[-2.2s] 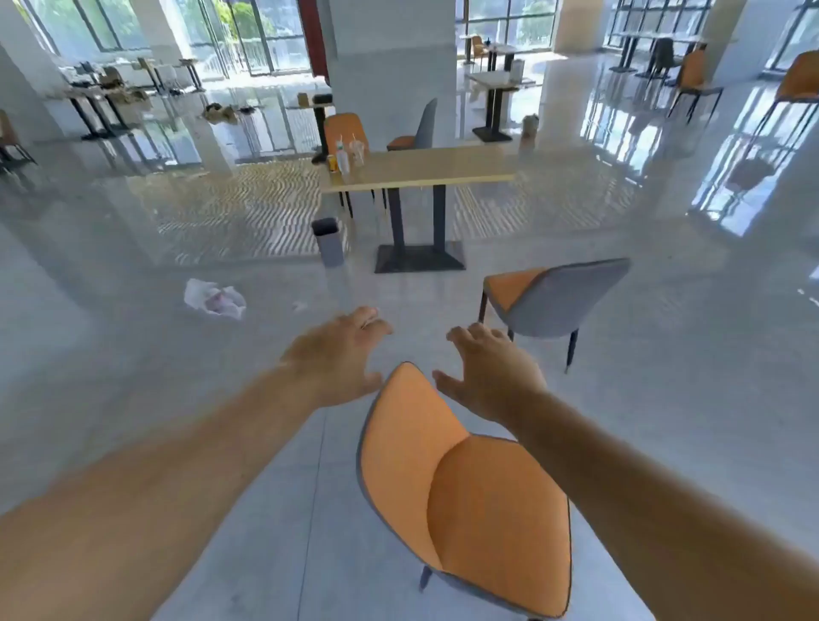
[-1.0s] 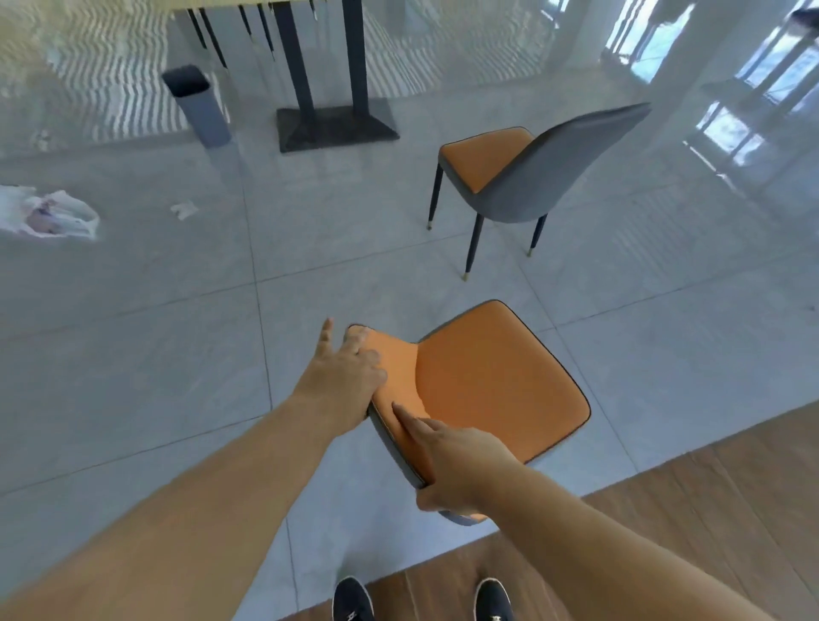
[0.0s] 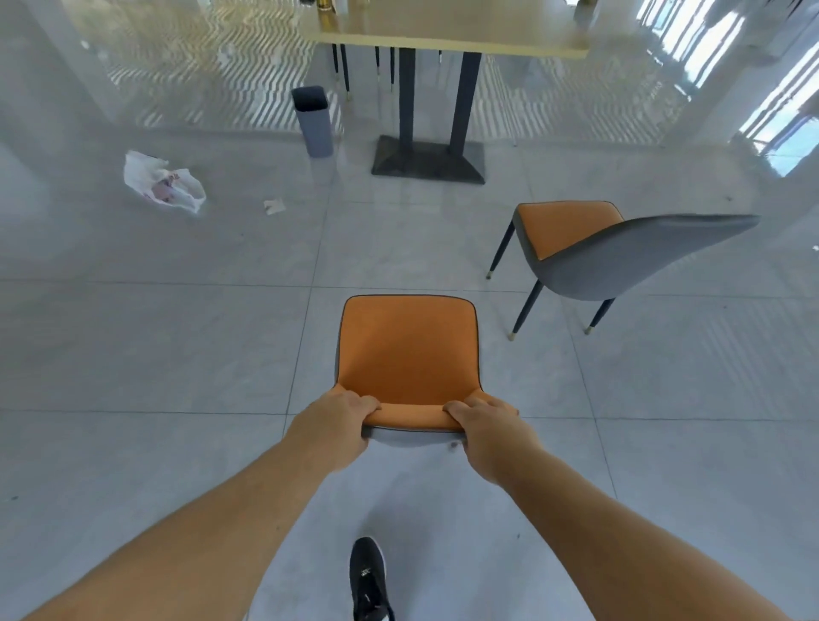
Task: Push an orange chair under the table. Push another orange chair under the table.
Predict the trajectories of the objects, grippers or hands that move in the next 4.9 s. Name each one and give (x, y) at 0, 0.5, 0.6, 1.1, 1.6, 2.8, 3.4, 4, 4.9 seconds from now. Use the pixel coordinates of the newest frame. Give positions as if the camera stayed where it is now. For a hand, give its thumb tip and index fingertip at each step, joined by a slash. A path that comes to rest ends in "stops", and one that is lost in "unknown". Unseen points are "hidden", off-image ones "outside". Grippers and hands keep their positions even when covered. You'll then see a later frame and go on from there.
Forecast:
orange chair with grey back: (409, 365) (393, 283) (393, 268) (392, 200) (378, 145) (388, 118) stops
left hand: (368, 426)/(382, 407) (363, 307)/(374, 290) (362, 285)/(373, 270) (359, 190)/(368, 181) (353, 115)/(360, 108) (384, 33)/(378, 26) (513, 38)/(512, 20) (772, 180)/(771, 154) (724, 200)/(671, 201)
right hand: (467, 431)/(446, 411) (444, 305)/(429, 293) (441, 282)/(427, 272) (423, 188)/(412, 181) (405, 114)/(397, 109) (412, 40)/(423, 30) (538, 38)/(567, 23) outside (729, 215)/(715, 193)

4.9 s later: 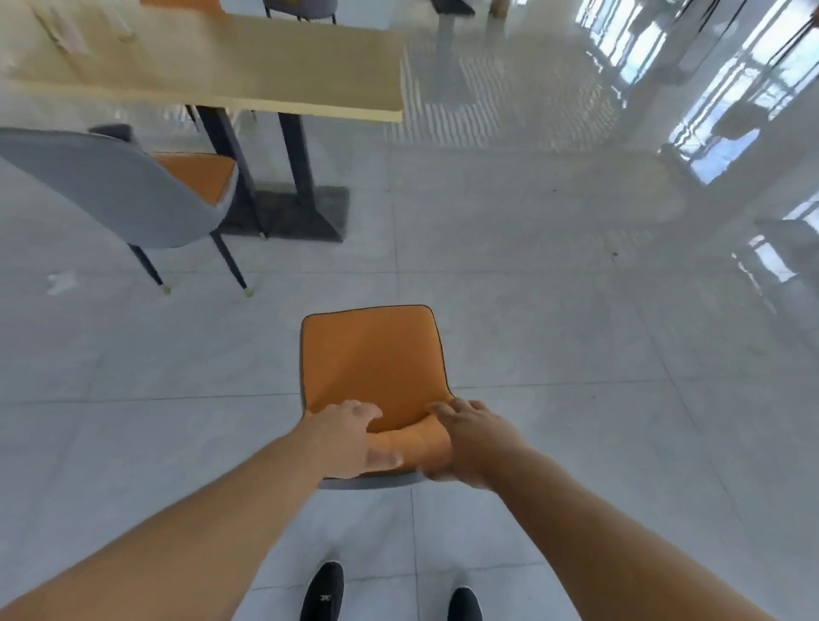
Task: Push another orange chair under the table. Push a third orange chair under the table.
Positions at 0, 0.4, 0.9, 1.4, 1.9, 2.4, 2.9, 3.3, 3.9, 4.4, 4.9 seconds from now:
orange chair with grey back: (147, 192) (147, 192) (147, 192) (147, 192) (147, 192) (126, 162) (113, 157) (103, 137) (64, 56) hidden hidden
orange chair with grey back: (374, 391) (386, 389) (326, 288) (292, 186) (275, 123) (233, 108) (222, 121) (203, 121) (165, 64) hidden hidden
left hand: (405, 455)/(377, 411) (366, 474)/(360, 438) (310, 355)/(311, 327) (271, 240)/(278, 224) (257, 171)/(264, 159) (152, 147)/(161, 132) (101, 158)/(97, 150) (95, 163)/(94, 152) (143, 8)/outside outside outside
right hand: (419, 472)/(430, 406) (447, 448)/(425, 431) (387, 343)/(371, 330) (341, 239)/(330, 230) (321, 170)/(313, 166) (224, 163)/(234, 157) (223, 163)/(220, 167) (194, 167)/(192, 171) (174, 10)/(209, 3) outside outside

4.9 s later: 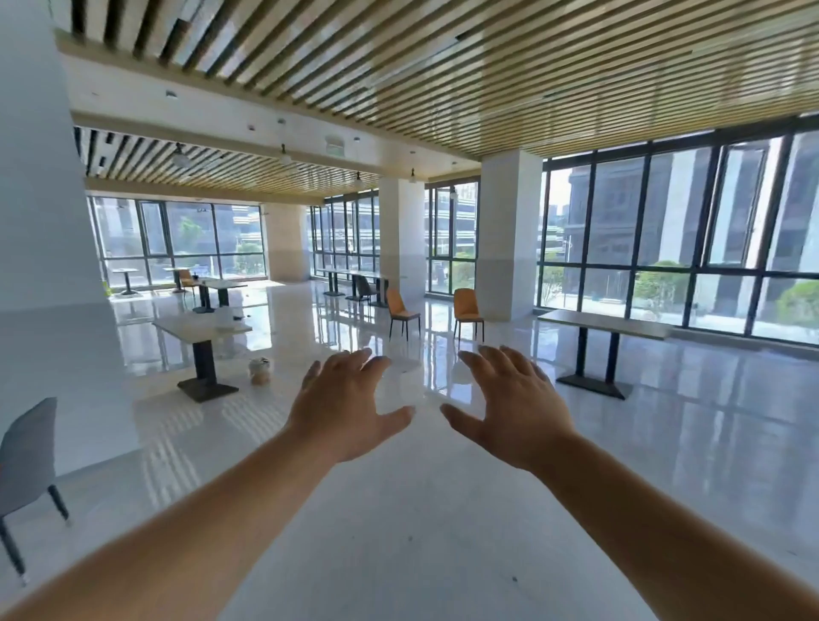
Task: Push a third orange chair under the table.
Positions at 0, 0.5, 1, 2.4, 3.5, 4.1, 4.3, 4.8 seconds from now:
orange chair with grey back: (26, 467) (26, 467) (26, 467) (26, 467) (26, 467) (1, 478) outside (9, 515)
left hand: (416, 407)/(388, 356) (423, 322)/(408, 303) (384, 308)/(372, 295) (212, 297)/(195, 291) (68, 340)/(43, 340) (40, 417)/(27, 419) (35, 420)/(33, 422) (66, 421)/(67, 418)
right hand: (445, 404)/(465, 350) (447, 319)/(462, 300) (400, 299)/(406, 288) (227, 293)/(224, 287) (74, 330)/(59, 329) (56, 405)/(44, 409) (53, 407)/(43, 412) (47, 417)/(43, 423)

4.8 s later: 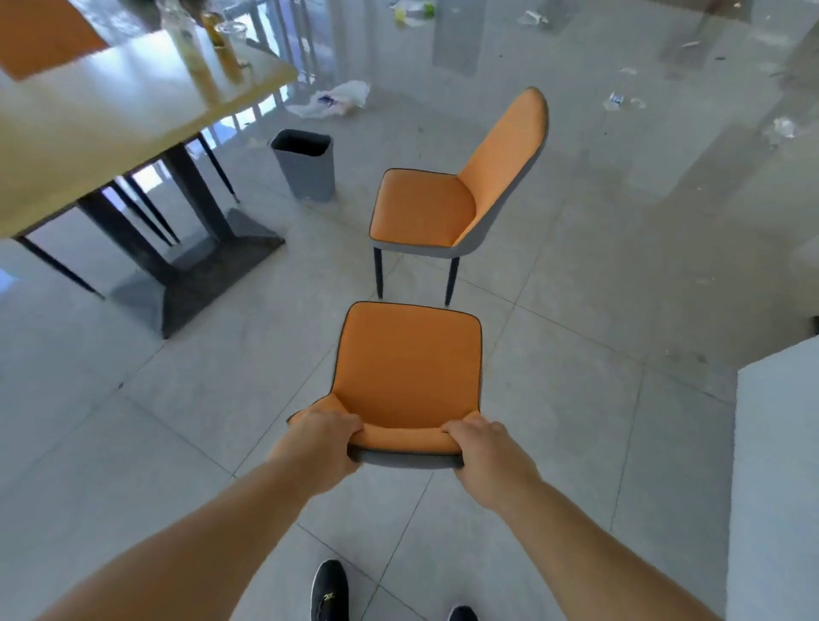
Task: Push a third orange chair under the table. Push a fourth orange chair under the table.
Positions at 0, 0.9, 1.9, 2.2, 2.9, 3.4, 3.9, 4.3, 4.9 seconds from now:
orange chair with grey back: (407, 382) (151, 408) (128, 311) (146, 301) stops
orange chair with grey back: (454, 198) (454, 198) (454, 198) (454, 198) (454, 198) (454, 198) (454, 198) (454, 198) (458, 151)
left hand: (361, 450)/(356, 449) (91, 465)/(83, 457) (77, 290)/(59, 286) (91, 265)/(53, 258) (456, 75)/(418, 37) (608, 67)/(577, 41) (574, 78)/(546, 69) (547, 88)/(513, 86) (515, 131)/(499, 130)
right hand: (460, 454)/(438, 432) (192, 381)/(164, 383) (136, 236)/(119, 239) (128, 236)/(122, 213) (500, 55)/(499, 28) (640, 43)/(638, 17) (602, 51)/(593, 36) (561, 68)/(539, 56) (513, 115)/(496, 121)

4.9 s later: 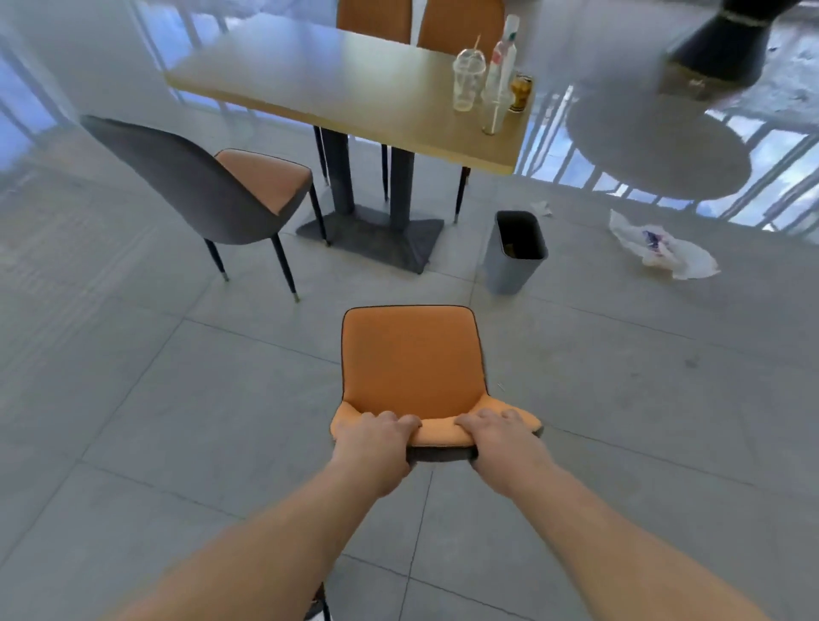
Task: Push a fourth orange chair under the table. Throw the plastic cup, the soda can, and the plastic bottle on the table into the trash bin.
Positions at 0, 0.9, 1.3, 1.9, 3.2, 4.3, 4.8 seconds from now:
orange chair with grey back: (224, 190) (224, 190) (224, 190) (218, 180) (263, 188) stops
orange chair with grey back: (416, 380) (380, 239) (373, 218) (372, 216) (354, 225) stops
left hand: (413, 451)/(418, 424) (315, 209)/(329, 199) (305, 181)/(317, 171) (185, 148)/(181, 147) (308, 31)/(318, 11) outside outside
right hand: (473, 445)/(455, 417) (373, 216)/(371, 208) (363, 196)/(366, 186) (297, 182)/(299, 179) (324, 39)/(361, 31) outside outside

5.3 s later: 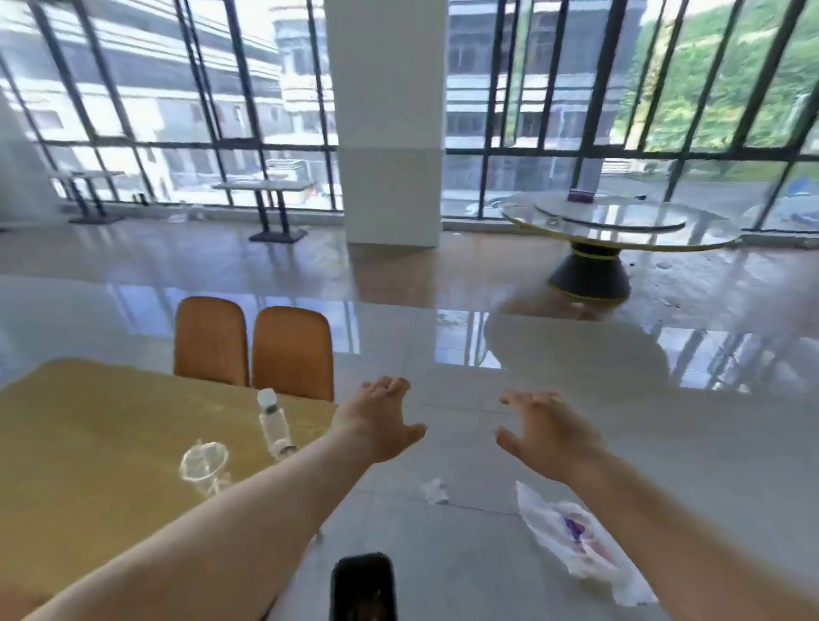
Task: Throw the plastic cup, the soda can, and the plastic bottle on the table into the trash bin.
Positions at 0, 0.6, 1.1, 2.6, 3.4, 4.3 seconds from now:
dome-lid plastic cup with straw: (206, 467) (206, 467) (206, 467) (206, 467) (206, 467) (322, 544)
gold soda can: (286, 467) (286, 467) (286, 467) (295, 516) (311, 558) hidden
left hand: (428, 423)/(407, 381) (192, 533)/(162, 539) (254, 552)/(195, 571) (245, 558)/(203, 564) stops
right hand: (496, 427)/(503, 398) (231, 523)/(229, 484) (213, 547)/(211, 499) (297, 530)/(281, 496) (204, 490)/(210, 435) (314, 560)/(297, 523)

